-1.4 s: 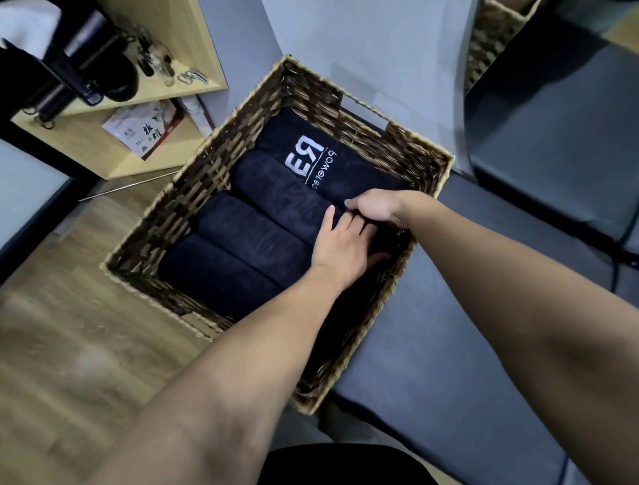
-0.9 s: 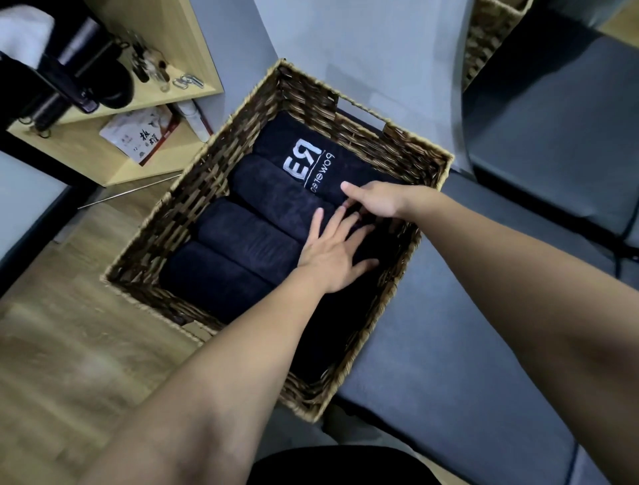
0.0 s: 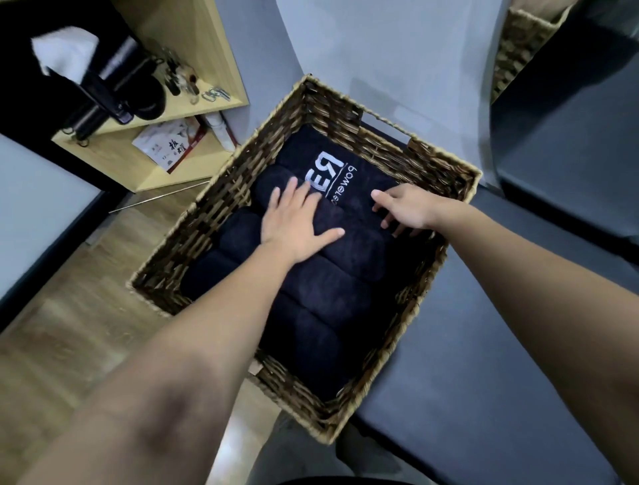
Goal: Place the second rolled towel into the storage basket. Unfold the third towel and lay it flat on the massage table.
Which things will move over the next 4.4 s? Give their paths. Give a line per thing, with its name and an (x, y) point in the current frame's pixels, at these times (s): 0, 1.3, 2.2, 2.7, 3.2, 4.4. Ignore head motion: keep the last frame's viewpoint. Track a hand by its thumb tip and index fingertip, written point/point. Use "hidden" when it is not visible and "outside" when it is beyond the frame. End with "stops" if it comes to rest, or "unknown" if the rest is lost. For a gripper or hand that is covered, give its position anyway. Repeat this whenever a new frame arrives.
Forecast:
rolled navy towel with white logo: (344, 184) (349, 183) (387, 209) (387, 209) (387, 209) hidden
left hand: (338, 224)/(312, 189) (345, 191)/(340, 175) (498, 138)/(490, 96) (636, 197)/outside outside outside
right hand: (372, 191)/(375, 214) (372, 198)/(379, 194) (531, 148)/(551, 118) outside outside outside

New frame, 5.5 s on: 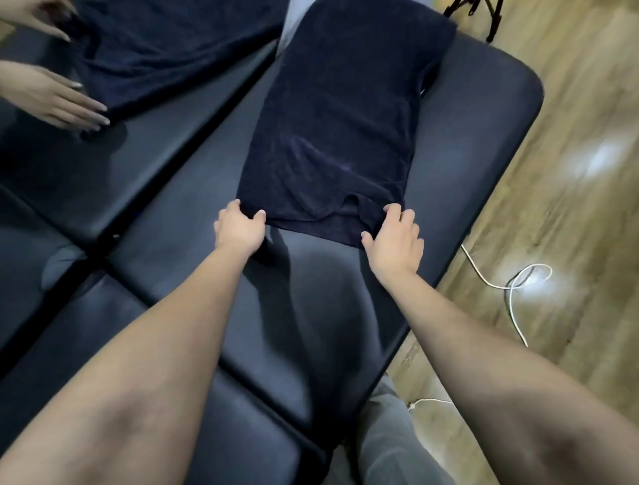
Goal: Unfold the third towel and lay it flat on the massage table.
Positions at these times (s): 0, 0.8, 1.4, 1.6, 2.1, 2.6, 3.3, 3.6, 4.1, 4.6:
plain navy towel: (341, 122) (337, 158) (329, 172) (324, 190) (310, 236) (284, 314) (271, 332) (270, 341) (267, 348) (263, 352)
left hand: (257, 209)/(234, 201) (222, 260)/(228, 256) (217, 282)/(220, 280) (216, 297)/(223, 302) (191, 342)/(199, 343) (167, 406)/(173, 408) (163, 420)/(184, 384) (187, 425)/(183, 388) (170, 387)/(184, 400) (163, 381)/(187, 399)
right hand: (366, 234)/(387, 215) (388, 298)/(394, 301) (377, 290)/(387, 297) (375, 305)/(389, 304) (357, 349)/(356, 352) (344, 431)/(339, 426) (363, 439)/(342, 402) (331, 460)/(335, 409) (327, 461)/(328, 419) (331, 428)/(319, 429)

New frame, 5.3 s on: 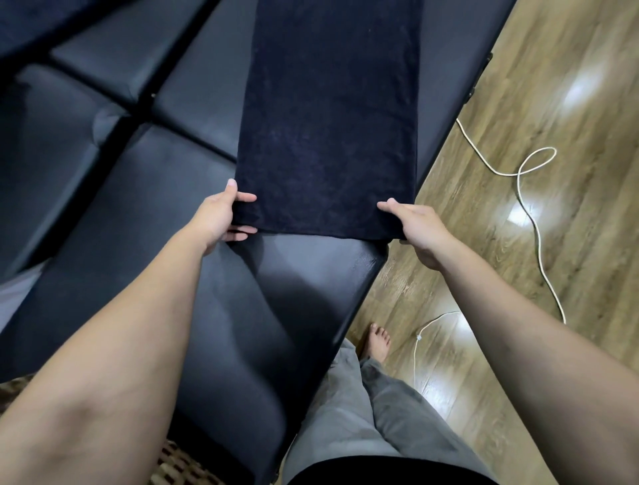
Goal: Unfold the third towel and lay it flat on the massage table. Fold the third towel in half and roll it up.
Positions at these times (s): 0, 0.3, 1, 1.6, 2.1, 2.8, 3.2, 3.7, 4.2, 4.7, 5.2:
plain navy towel: (329, 112) (330, 114) (331, 98) (331, 96) (331, 105) (331, 100) (332, 104) (332, 110) (332, 109) (332, 109) (332, 102)
left hand: (234, 179)/(258, 201) (208, 168)/(252, 199) (203, 156)/(241, 180) (277, 160)/(269, 143) (294, 192)/(288, 157) (275, 164)/(279, 168) (288, 141)/(276, 164) (322, 160)/(313, 158) (330, 162)/(313, 165) (310, 150)/(296, 168) (323, 150)/(304, 157)
right hand: (387, 202)/(377, 211) (419, 184)/(388, 205) (437, 152)/(396, 174) (370, 176)/(374, 163) (367, 198)/(375, 162) (381, 166)/(389, 180) (380, 148)/(394, 158) (379, 149)/(394, 162) (350, 160)/(370, 159) (355, 160)/(375, 169) (364, 151)/(377, 162)

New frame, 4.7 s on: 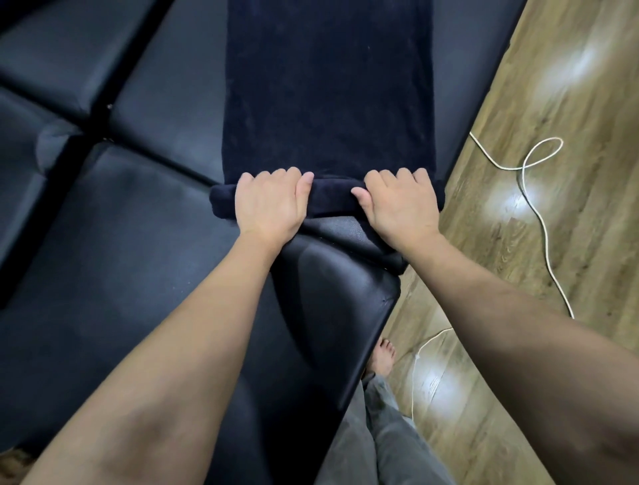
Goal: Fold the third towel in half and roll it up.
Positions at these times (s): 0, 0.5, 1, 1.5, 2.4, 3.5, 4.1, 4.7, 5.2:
plain navy towel: (329, 122) (327, 112) (330, 113) (329, 104) (331, 99) (334, 95) (341, 93) (332, 101) (334, 109)
left hand: (303, 173)/(287, 194) (319, 171)/(296, 179) (318, 148)/(298, 173) (326, 150)/(302, 167) (323, 179)/(303, 156) (322, 166)/(309, 157) (323, 121)/(303, 151) (330, 174)/(308, 162) (329, 131)/(308, 153)
right hand: (358, 183)/(381, 190) (368, 171)/(384, 181) (358, 171)/(374, 166) (358, 138)/(373, 159) (353, 133)/(370, 153) (356, 129)/(374, 143) (358, 163)/(375, 145) (363, 122)/(379, 145) (365, 158)/(378, 153)

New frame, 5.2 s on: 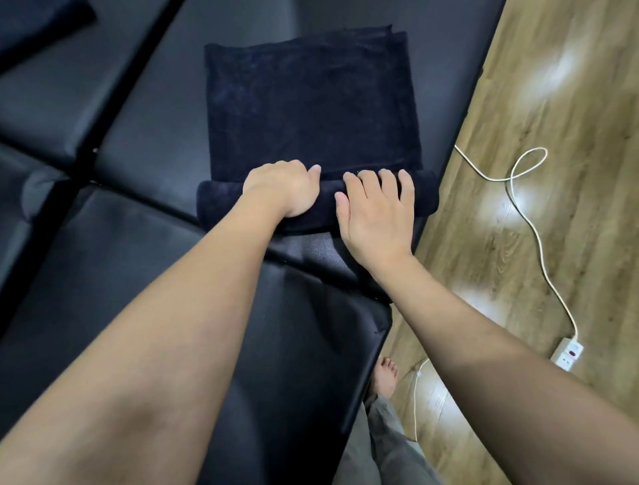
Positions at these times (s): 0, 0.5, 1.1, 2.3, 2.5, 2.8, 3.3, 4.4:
plain navy towel: (315, 145) (311, 151) (312, 149) (321, 160) (321, 168) (317, 175) (320, 169) (322, 179)
left hand: (311, 165)/(292, 186) (307, 195)/(289, 200) (306, 200)/(289, 190) (305, 160)/(291, 190) (307, 165)/(295, 190) (318, 199)/(308, 201) (304, 150)/(294, 176) (302, 147)/(295, 176)
right hand: (347, 191)/(360, 184) (339, 162)/(355, 183) (335, 155)/(357, 174) (338, 181)/(351, 173) (337, 180)/(351, 171) (332, 168)/(354, 182) (339, 189)/(345, 158) (335, 172)/(345, 160)

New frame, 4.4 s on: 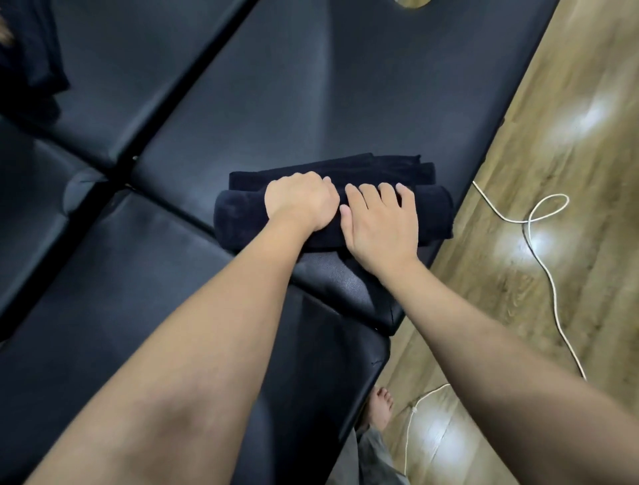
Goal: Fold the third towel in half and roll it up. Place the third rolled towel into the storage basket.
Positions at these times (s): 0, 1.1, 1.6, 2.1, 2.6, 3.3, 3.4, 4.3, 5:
plain navy towel: (336, 208) (334, 211) (331, 200) (334, 220) (339, 227) (353, 269) (349, 273) (349, 298) (201, 325)
left hand: (321, 177)/(311, 203) (320, 179)/(310, 209) (316, 172)/(304, 197) (316, 181)/(304, 209) (326, 206)/(318, 220) (315, 252)/(313, 274) (310, 256)/(312, 275) (328, 265)/(320, 268) (118, 295)/(216, 293)
right hand: (349, 204)/(360, 193) (348, 179)/(359, 190) (346, 172)/(349, 173) (345, 188)/(352, 194) (345, 187)/(344, 201) (355, 229)/(397, 215) (353, 231)/(389, 224) (339, 265)/(347, 266) (141, 298)/(190, 266)

